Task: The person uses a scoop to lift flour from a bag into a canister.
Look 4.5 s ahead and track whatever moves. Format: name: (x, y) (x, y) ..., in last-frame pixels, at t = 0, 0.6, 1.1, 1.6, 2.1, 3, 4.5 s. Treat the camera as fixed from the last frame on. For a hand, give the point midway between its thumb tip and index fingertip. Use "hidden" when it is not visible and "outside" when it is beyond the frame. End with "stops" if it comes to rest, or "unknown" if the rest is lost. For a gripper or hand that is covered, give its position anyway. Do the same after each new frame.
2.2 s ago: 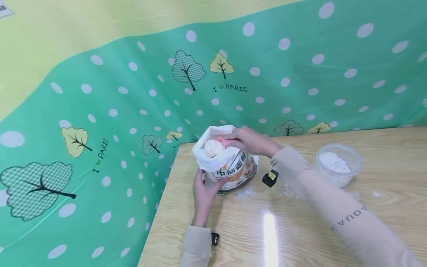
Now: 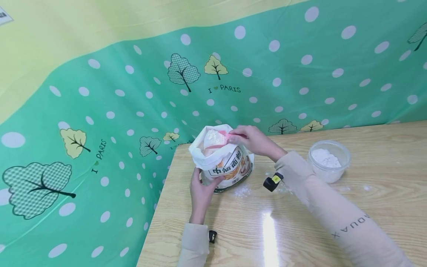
pink plastic scoop: (222, 138) (225, 136) (227, 135) (229, 134) (230, 133) (237, 131) (260, 130)
right hand: (226, 139) (231, 135) (234, 133) (236, 131) (237, 132) (246, 131) (269, 131)

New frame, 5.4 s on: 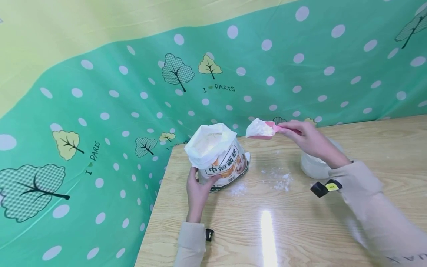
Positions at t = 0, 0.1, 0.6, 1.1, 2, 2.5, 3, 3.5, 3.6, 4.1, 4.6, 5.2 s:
pink plastic scoop: (267, 129) (269, 129) (278, 129) (288, 130) (301, 132) (310, 133) (320, 136) (328, 139) (330, 139) (337, 142) (342, 146) (344, 149)
right hand: (277, 130) (279, 130) (289, 130) (300, 131) (316, 134) (324, 135) (335, 138) (345, 141) (347, 142) (355, 143) (361, 146) (362, 146)

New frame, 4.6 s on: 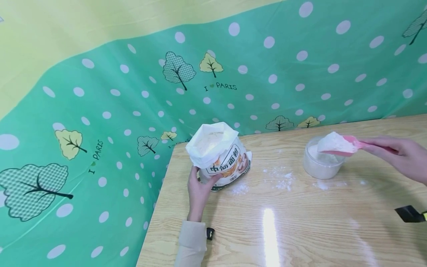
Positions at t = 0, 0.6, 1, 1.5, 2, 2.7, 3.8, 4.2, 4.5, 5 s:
pink plastic scoop: (345, 145) (348, 148) (349, 147) (349, 148) (348, 147) (349, 146) (344, 142) (346, 142) (346, 140) (345, 137)
right hand: (365, 145) (366, 145) (367, 144) (365, 147) (365, 146) (362, 142) (357, 141) (359, 139) (363, 137) (362, 134)

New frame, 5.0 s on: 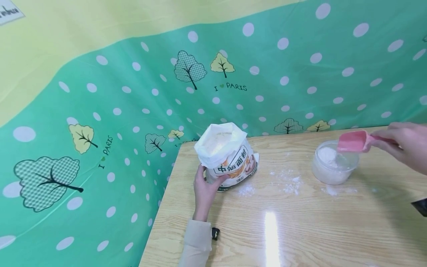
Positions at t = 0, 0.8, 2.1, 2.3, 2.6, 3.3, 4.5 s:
pink plastic scoop: (358, 142) (334, 129) (279, 126) (273, 126) (261, 125) (240, 125) (221, 137)
right hand: (376, 140) (348, 130) (286, 127) (282, 127) (268, 126) (244, 126) (223, 135)

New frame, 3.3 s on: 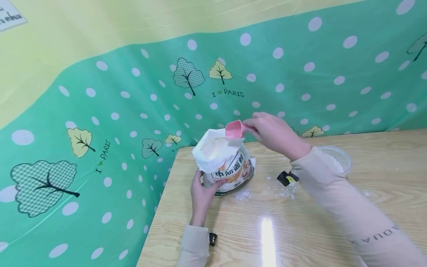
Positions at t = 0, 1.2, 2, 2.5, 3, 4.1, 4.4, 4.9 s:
pink plastic scoop: (238, 130) (219, 141) (214, 145) (212, 149) (212, 152) (217, 148) (218, 146) (220, 145)
right hand: (241, 130) (221, 139) (216, 142) (212, 146) (215, 154) (219, 150) (221, 146) (224, 143)

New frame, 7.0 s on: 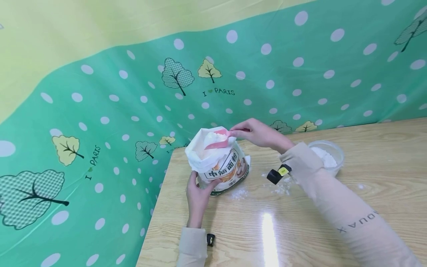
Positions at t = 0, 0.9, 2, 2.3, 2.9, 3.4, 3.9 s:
pink plastic scoop: (222, 138) (232, 136) (251, 135) (256, 135) (268, 134) (278, 134) (292, 135)
right hand: (227, 134) (239, 132) (260, 132) (266, 131) (277, 131) (290, 131) (304, 133)

